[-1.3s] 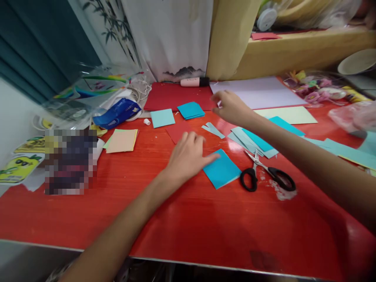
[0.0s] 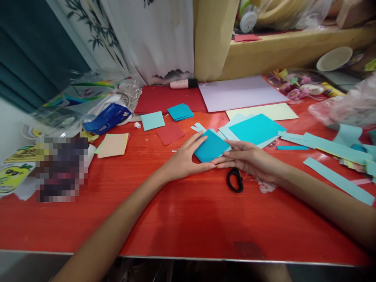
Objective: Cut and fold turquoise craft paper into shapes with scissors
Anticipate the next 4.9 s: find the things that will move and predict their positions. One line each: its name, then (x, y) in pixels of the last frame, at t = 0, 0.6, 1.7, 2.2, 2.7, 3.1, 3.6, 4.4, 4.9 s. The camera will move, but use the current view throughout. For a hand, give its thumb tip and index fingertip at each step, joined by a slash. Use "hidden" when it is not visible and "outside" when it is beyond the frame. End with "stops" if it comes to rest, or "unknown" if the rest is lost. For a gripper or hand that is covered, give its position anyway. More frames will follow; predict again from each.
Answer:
turquoise paper square: (211, 146) (212, 147) (202, 130) (223, 145) (224, 156) (225, 150) (219, 153) (191, 109) (185, 108)
pale blue paper squares: hidden hidden (219, 146) hidden hidden hidden (235, 162) (229, 149) (252, 132)
left hand: (214, 167)/(210, 137) (212, 168)/(211, 139) (187, 131)/(188, 137) (214, 166)/(224, 166) (227, 167)/(225, 146) (226, 166)/(226, 152) (218, 154)/(216, 157) (192, 106)/(186, 109) (227, 143)/(222, 139)
right hand: (223, 153)/(213, 142) (223, 152)/(216, 150) (224, 155)/(212, 142) (225, 152)/(213, 147) (223, 155)/(211, 149) (223, 159)/(215, 155) (222, 164)/(208, 150) (228, 154)/(216, 141) (236, 144)/(231, 140)

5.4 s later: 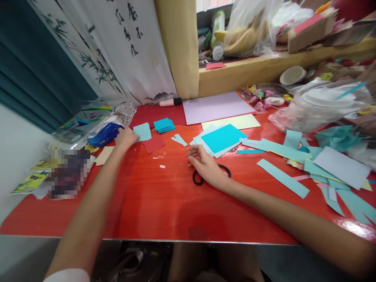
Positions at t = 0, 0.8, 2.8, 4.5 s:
stack of turquoise and pale blue paper rectangles: (222, 139) (224, 138) (208, 135) (205, 138)
left hand: (143, 128)/(138, 122) (214, 146)/(209, 138) (196, 140)/(198, 124) (195, 141)/(196, 131)
right hand: (190, 157)/(189, 152) (180, 206)/(179, 206) (222, 135)/(221, 119) (221, 135)/(221, 123)

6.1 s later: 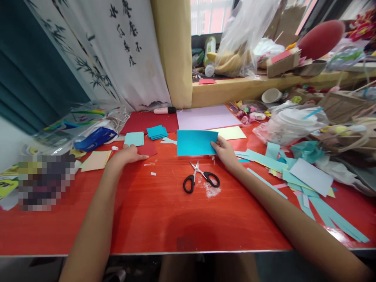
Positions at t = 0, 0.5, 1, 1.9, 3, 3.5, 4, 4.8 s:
stack of turquoise and pale blue paper rectangles: (197, 143) (195, 145) (195, 146) (195, 148) (194, 150) (197, 147) (195, 141) (194, 144)
red paper square: (147, 149) (148, 153) (149, 154) hidden (185, 155) (188, 151) (185, 145) (185, 150)
left hand: (149, 157)/(135, 151) (148, 162)/(141, 159) (149, 157)/(144, 153) unknown
right hand: (211, 142)/(209, 141) (209, 144)/(207, 143) (208, 145)/(207, 144) (207, 146)/(205, 145) (206, 149)/(204, 148) (209, 147)/(209, 146) (210, 142)/(212, 146) (208, 146)/(209, 147)

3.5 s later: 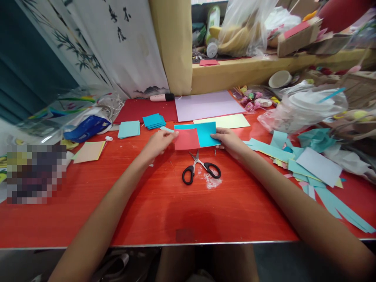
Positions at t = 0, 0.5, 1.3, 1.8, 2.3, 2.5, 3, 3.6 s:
stack of turquoise and pale blue paper rectangles: (197, 136) (194, 129) (194, 133) (194, 134) (195, 133) (195, 132) (201, 131) (202, 130)
red paper square: (187, 139) (183, 132) (184, 137) (184, 138) (185, 139) (186, 137) (191, 137) (191, 137)
left hand: (180, 134)/(175, 138) (179, 135)/(176, 137) (181, 138)/(172, 145) (182, 137)/(177, 142) (182, 137)/(176, 145) (183, 136)/(176, 144) (187, 136)/(181, 146) (192, 143)/(189, 141)
right hand: (210, 136)/(210, 135) (212, 130)/(214, 135) (209, 134)/(211, 136) (209, 135)/(211, 137) (210, 133)/(210, 133) (212, 127)/(215, 132) (201, 138)/(201, 141) (200, 141)/(200, 143)

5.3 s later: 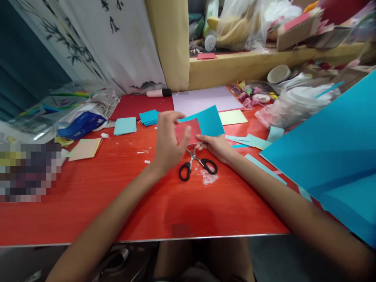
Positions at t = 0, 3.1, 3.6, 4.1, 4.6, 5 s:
stack of turquoise and pale blue paper rectangles: (201, 125) (199, 150) (202, 127) (199, 123) (185, 134) (163, 124)
red paper square: (189, 132) (200, 162) (194, 137) (188, 130) (174, 143) (158, 134)
large turquoise paper sheet: (335, 157) hidden (220, 109) stops
black-handled scissors: (196, 163) (196, 163) (196, 163) (196, 163) (196, 163) (189, 168)
right hand: (197, 136)/(197, 141) (209, 156)/(213, 162) (205, 136)/(206, 143) (197, 132)/(198, 140) (186, 142)/(193, 156) (182, 170)/(188, 153)

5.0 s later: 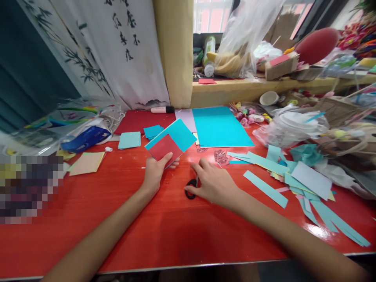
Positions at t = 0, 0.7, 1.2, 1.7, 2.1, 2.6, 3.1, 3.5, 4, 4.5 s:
stack of turquoise and pale blue paper rectangles: (171, 142) (177, 144) (171, 144) (169, 140) (169, 136) (175, 141) (179, 144) (179, 143) (179, 142) (182, 145)
red paper square: (166, 150) (171, 153) (165, 152) (162, 150) (159, 147) (165, 152) (168, 155) (168, 155) (168, 155) (172, 157)
black-handled scissors: (195, 185) (206, 176) (196, 177) (204, 162) (198, 175) (202, 174) stops
left hand: (173, 153)/(175, 155) (177, 155)/(179, 160) (172, 153)/(174, 158) (169, 152)/(170, 155) (167, 150)/(168, 153) (173, 154)/(174, 163) (177, 157)/(178, 169) (176, 158)/(178, 167) (176, 157)/(178, 166) (179, 160)/(181, 169)
right hand: (188, 187)/(194, 170) (212, 181)/(212, 177) (205, 181)/(196, 173) (204, 174)/(195, 160) (191, 185)/(190, 175) (193, 182)/(186, 171) (193, 181)/(187, 173) (193, 181)/(188, 176) (192, 183)/(192, 179) (190, 182)/(191, 180)

